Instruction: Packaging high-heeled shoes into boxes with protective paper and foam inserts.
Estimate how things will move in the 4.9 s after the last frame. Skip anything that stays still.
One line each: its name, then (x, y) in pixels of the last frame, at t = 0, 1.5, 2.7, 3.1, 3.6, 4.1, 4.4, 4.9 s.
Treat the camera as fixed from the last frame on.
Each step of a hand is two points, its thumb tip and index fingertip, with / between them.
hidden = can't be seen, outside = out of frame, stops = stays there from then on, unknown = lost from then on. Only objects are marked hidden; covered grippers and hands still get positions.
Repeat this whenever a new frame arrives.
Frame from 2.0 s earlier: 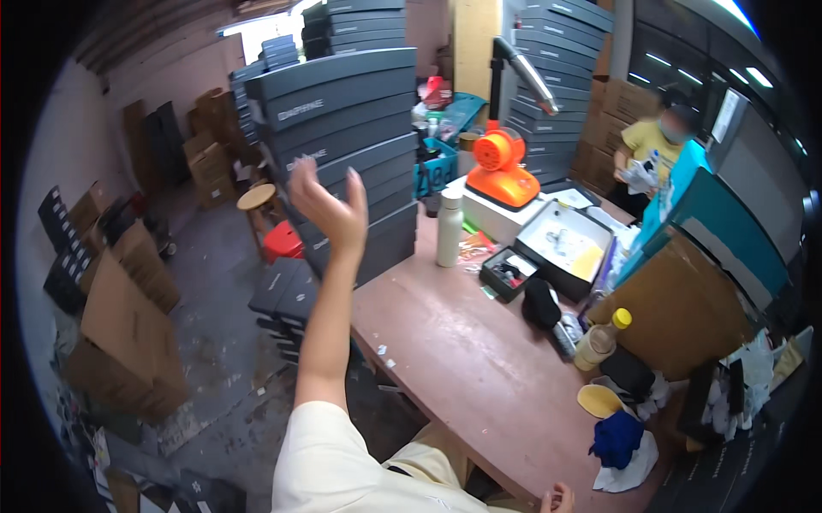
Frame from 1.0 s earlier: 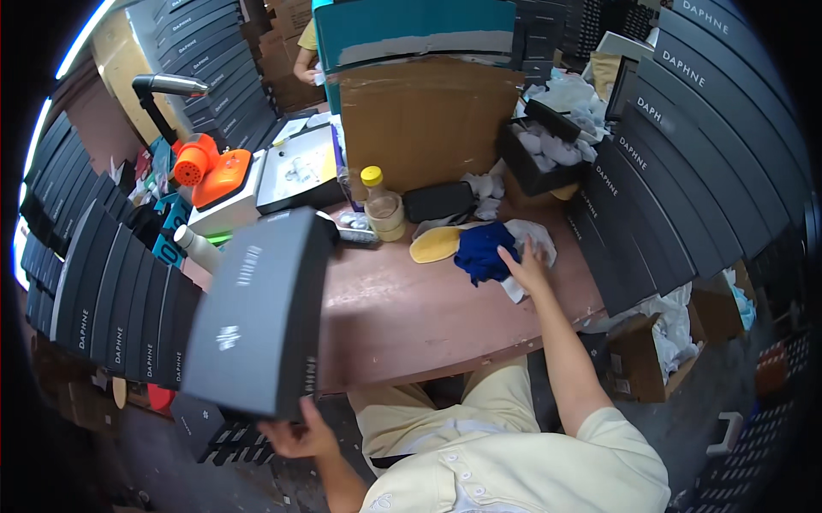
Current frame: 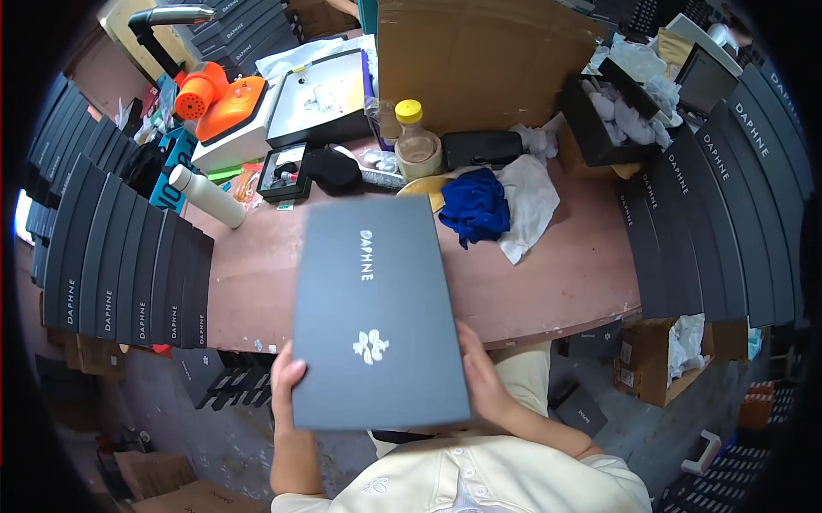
dark gray DAPHNE shoebox lid: (375, 314) (262, 318) stops
dark gray shoebox base with white interior: hidden (371, 301) (371, 301) (371, 301) (371, 301) (337, 272) (337, 283) (348, 258)
black patent high-heeled shoe: hidden hidden (513, 347) (483, 291) stops
white fabric shoe bag: hidden (377, 313) (309, 312) (329, 280) (260, 271) (360, 310) (326, 281) (320, 318)
white fabric shoe bag: hidden (387, 380) (387, 380) (387, 380) (352, 336) (477, 322) (574, 271) (405, 320)
translucent plastic bag: hidden hidden (444, 297) (458, 258) stops
left hand: (303, 362)/(315, 336) (279, 310)/(299, 274) (181, 288)/(187, 272) (315, 306)/(305, 289) (248, 310)/(222, 301) (352, 351)/(334, 331) (332, 319)/(320, 292) (302, 319)/(324, 275)
right hand: (460, 350)/(444, 330) (494, 327)/(508, 297) (527, 385)/(523, 328) (452, 366)/(457, 327) (367, 359)/(371, 343) (500, 318)/(487, 312) (576, 324)/(581, 299) (489, 372)/(529, 324)

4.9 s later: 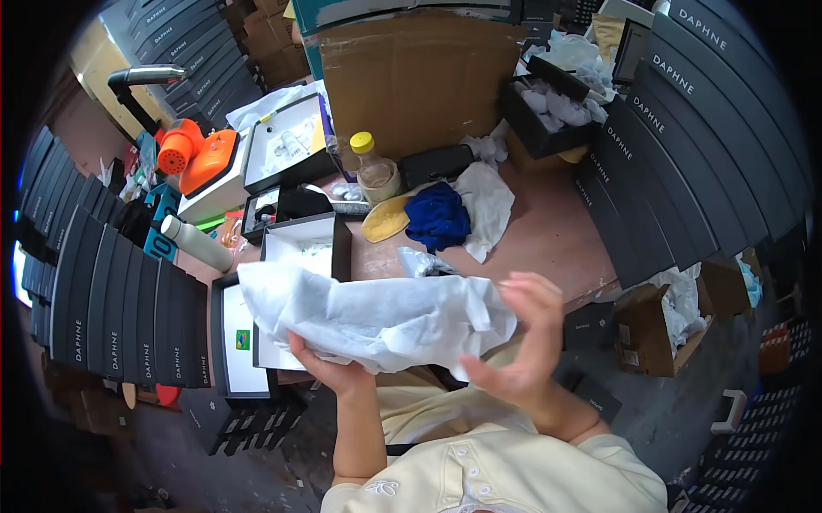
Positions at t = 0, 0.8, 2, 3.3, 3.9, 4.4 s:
black patent high-heeled shoe: hidden hidden (409, 305) (416, 360) (420, 363) (410, 348)
white fabric shoe bag: (379, 321) (373, 372) (265, 288) stops
translucent plastic bag: hidden hidden (391, 243) (370, 275) (406, 279) (365, 278)
left hand: (289, 333)/(305, 295) (280, 382)/(290, 340) (363, 340)/(322, 301) (412, 359)/(393, 329) (416, 363)/(424, 341) (409, 374)/(380, 317)
right hand: (454, 346)/(478, 293) (445, 380)/(428, 363) (411, 382)/(437, 341) (382, 314)/(369, 314) (444, 321)/(435, 308) (437, 304)/(435, 292)

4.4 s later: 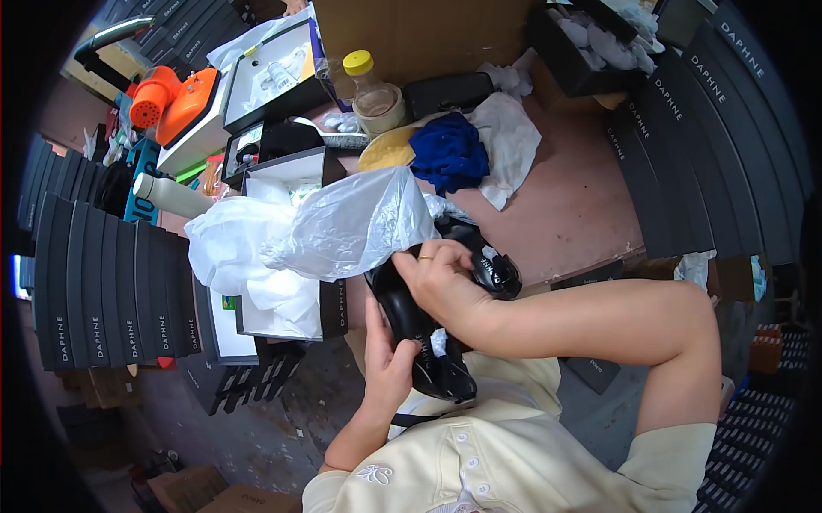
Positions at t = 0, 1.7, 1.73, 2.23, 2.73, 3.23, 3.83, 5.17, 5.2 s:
black patent high-heeled shoe: (482, 256) (482, 256) (482, 256) (480, 256) (479, 256) (495, 292) (504, 303) (487, 290) (492, 292)
black patent high-heeled shoe: (414, 321) (395, 260) (396, 263) (390, 268) (394, 262) stops
translucent plastic bag: (360, 224) hidden hidden (489, 66) stops
translucent plastic bag: (443, 209) (443, 209) (443, 209) (443, 209) (427, 207) (433, 195) (470, 209) (492, 165) (492, 148)
left hand: (412, 347)/(377, 277) (395, 309)/(388, 280) (393, 307)/(385, 280) (364, 305)/(359, 281) (475, 282)/(452, 259) (483, 312)/(473, 263) (480, 322)/(475, 270) (470, 312)/(460, 271) (473, 315)/(464, 271)
right hand: (447, 261)/(445, 248) (359, 274)/(386, 250) (360, 275)/(386, 250) (390, 255)/(418, 253) (440, 199)/(455, 197) (496, 210)/(484, 195) (518, 241)/(521, 235) (568, 124)/(565, 119) (565, 100)/(562, 92)

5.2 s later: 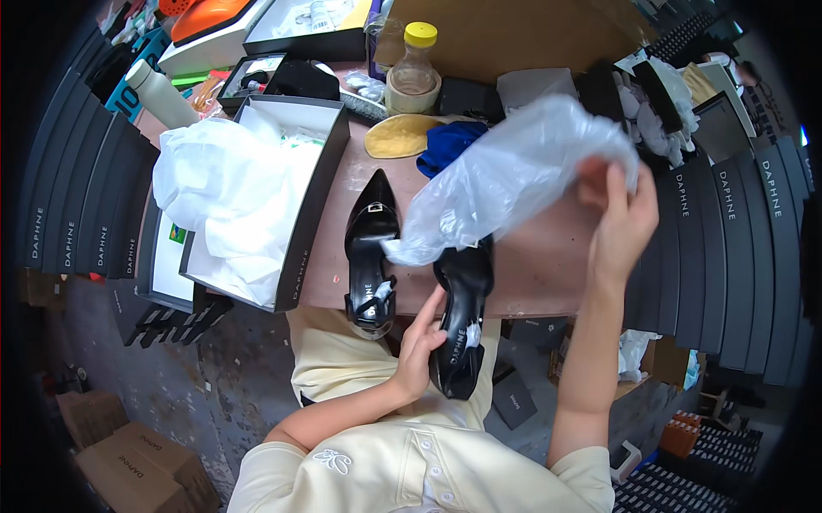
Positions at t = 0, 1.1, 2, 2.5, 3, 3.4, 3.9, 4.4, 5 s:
black patent high-heeled shoe: (461, 312) (445, 258) (453, 247) (517, 408) (471, 409) (505, 401) (465, 317) (489, 281) (482, 281)
black patent high-heeled shoe: (371, 253) (371, 253) (371, 253) (371, 253) (371, 253) (371, 253) (360, 293) (379, 294) (353, 297)
translucent plastic bag: (511, 173) (503, 87) stops
left hand: (439, 330)/(437, 282) (448, 307)/(444, 272) (402, 360)/(389, 328) (409, 416)/(422, 346) (376, 417)/(393, 364) (333, 378)/(349, 337) (341, 287)/(352, 262) (359, 331)/(392, 321) (358, 332)/(368, 367)
right hand: (607, 162)/(605, 154) (403, 258)/(434, 253) (451, 288)/(481, 259) (626, 426)/(591, 376) (579, 406)/(537, 384) (596, 454)/(580, 387) (491, 416)/(534, 384) (535, 378)/(521, 332) (540, 351)/(510, 350)

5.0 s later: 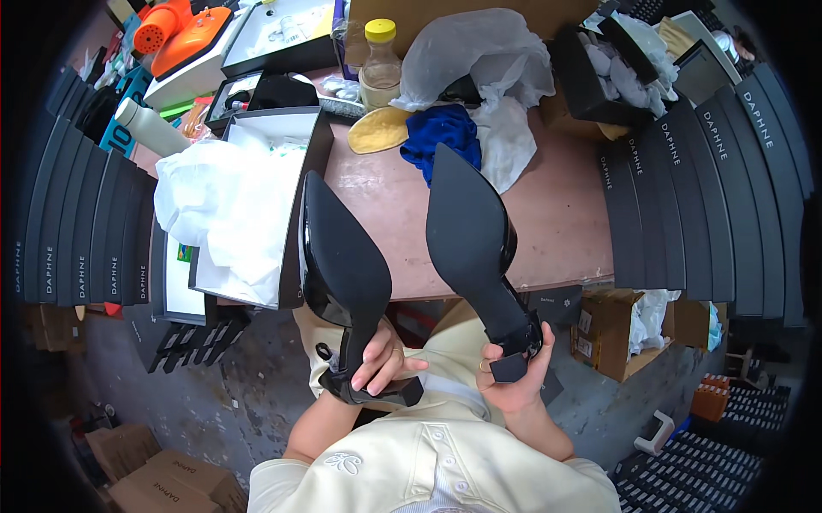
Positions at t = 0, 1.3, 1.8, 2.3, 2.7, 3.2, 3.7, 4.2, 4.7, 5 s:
black patent high-heeled shoe: (478, 256) (472, 270) (513, 265) (487, 264) (490, 266) (499, 266) (501, 221) stops
black patent high-heeled shoe: (347, 282) (385, 280) (403, 307) (379, 309) (386, 307) (341, 294) (378, 280) (360, 284) (348, 303) (346, 309)
black foam sponge: (284, 92) (284, 92) (284, 92) (284, 92) (284, 92) (284, 92) (284, 92) (279, 86) (370, 290) (353, 257)
left hand: (360, 319)/(370, 351) (405, 350)/(359, 299) (365, 368)/(390, 318) (409, 331)/(407, 343) (409, 351)/(412, 357) (361, 320)/(387, 349) (376, 300)/(417, 297) (354, 302)/(398, 314) (334, 318)/(380, 339) (332, 318)/(370, 343)
right hand: (547, 321)/(515, 322) (488, 352)/(481, 315) (569, 324)/(537, 306) (535, 325)/(504, 337) (538, 324)/(505, 339) (541, 319)/(509, 330) (549, 282)/(581, 224) (277, 99)/(271, 82) (379, 283)/(342, 264) (367, 281)/(338, 258)

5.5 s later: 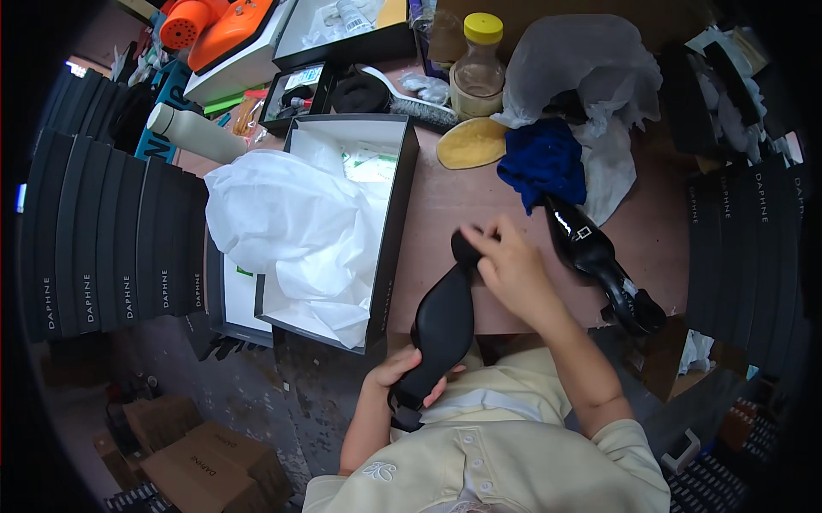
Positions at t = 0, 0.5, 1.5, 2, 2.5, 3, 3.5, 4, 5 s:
black patent high-heeled shoe: (438, 336) (441, 339) (429, 336) (433, 334) (435, 337) (440, 344) (458, 336) (466, 339) (463, 266)
black foam sponge: (467, 246) (360, 92) (457, 267) (464, 280) (461, 299) (447, 322) (465, 409) (526, 334) (682, 367)
left hand: (418, 354)/(458, 367) (421, 359)/(457, 371) (406, 348)/(448, 362) (403, 337)/(460, 364) (409, 337)/(458, 358) (421, 339)/(462, 359) (426, 333)/(471, 341) (438, 352)/(483, 362) (451, 287)/(464, 306)
right hand: (484, 265)/(460, 231) (364, 97)/(354, 95) (465, 300)/(439, 280) (471, 303)/(444, 287) (470, 320)/(441, 306) (460, 331)/(442, 306) (476, 398)/(448, 385) (522, 329)/(505, 299) (689, 379)/(698, 329)

